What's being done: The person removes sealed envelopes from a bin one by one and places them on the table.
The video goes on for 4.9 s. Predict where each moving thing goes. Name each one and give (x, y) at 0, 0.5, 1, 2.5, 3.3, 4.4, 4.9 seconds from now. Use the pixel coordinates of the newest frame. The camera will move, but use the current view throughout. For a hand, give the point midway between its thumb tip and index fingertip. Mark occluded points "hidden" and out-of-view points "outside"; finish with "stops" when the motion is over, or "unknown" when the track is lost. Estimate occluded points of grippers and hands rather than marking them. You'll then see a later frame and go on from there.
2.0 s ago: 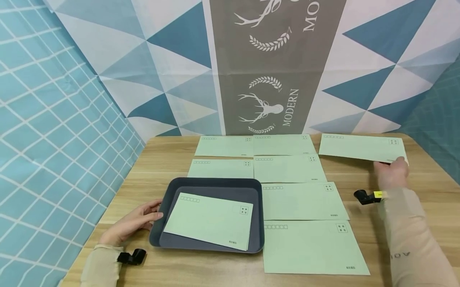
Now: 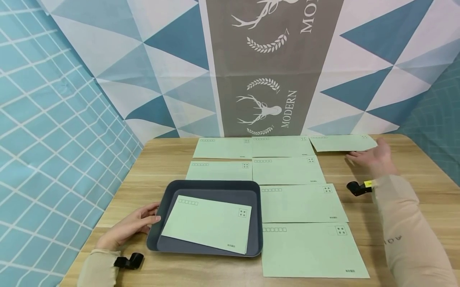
right hand: (374, 146) (369, 151) (328, 145) (236, 219) (240, 216) (241, 217) (239, 215)

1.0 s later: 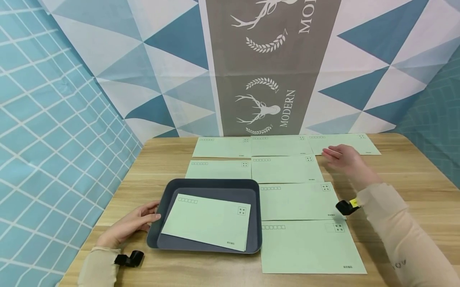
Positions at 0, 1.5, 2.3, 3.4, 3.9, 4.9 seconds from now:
right hand: (326, 144) (236, 217) (240, 214) (241, 215) (238, 212) (242, 207)

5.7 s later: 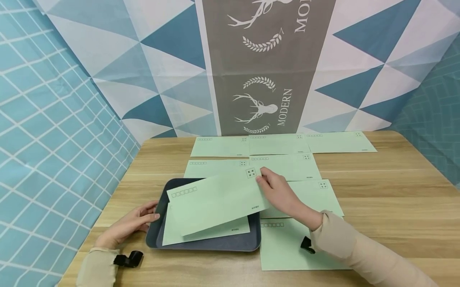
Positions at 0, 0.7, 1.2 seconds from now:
light green envelope: (219, 200) (255, 175) (280, 168)
right hand: (257, 183) (290, 159) (314, 151)

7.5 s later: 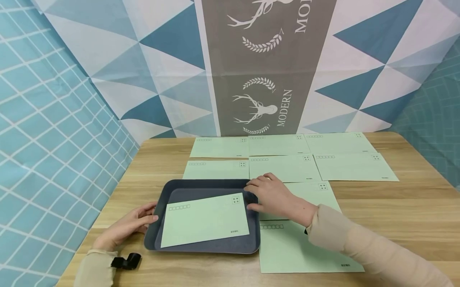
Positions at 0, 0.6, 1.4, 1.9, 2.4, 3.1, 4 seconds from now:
light green envelope: (205, 219) (205, 219) (206, 221) (202, 222) (204, 217) (245, 200) (312, 188)
right hand: (242, 200) (237, 208) (236, 212) (237, 209) (242, 200) (291, 174) (357, 168)

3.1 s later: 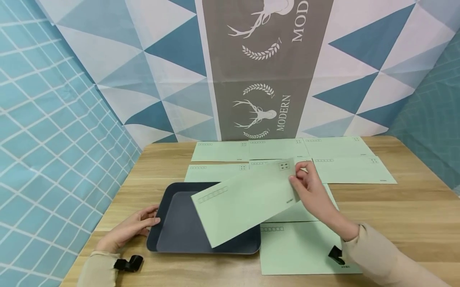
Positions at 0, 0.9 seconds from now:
light green envelope: (246, 200) (310, 188)
right hand: (290, 175) (354, 169)

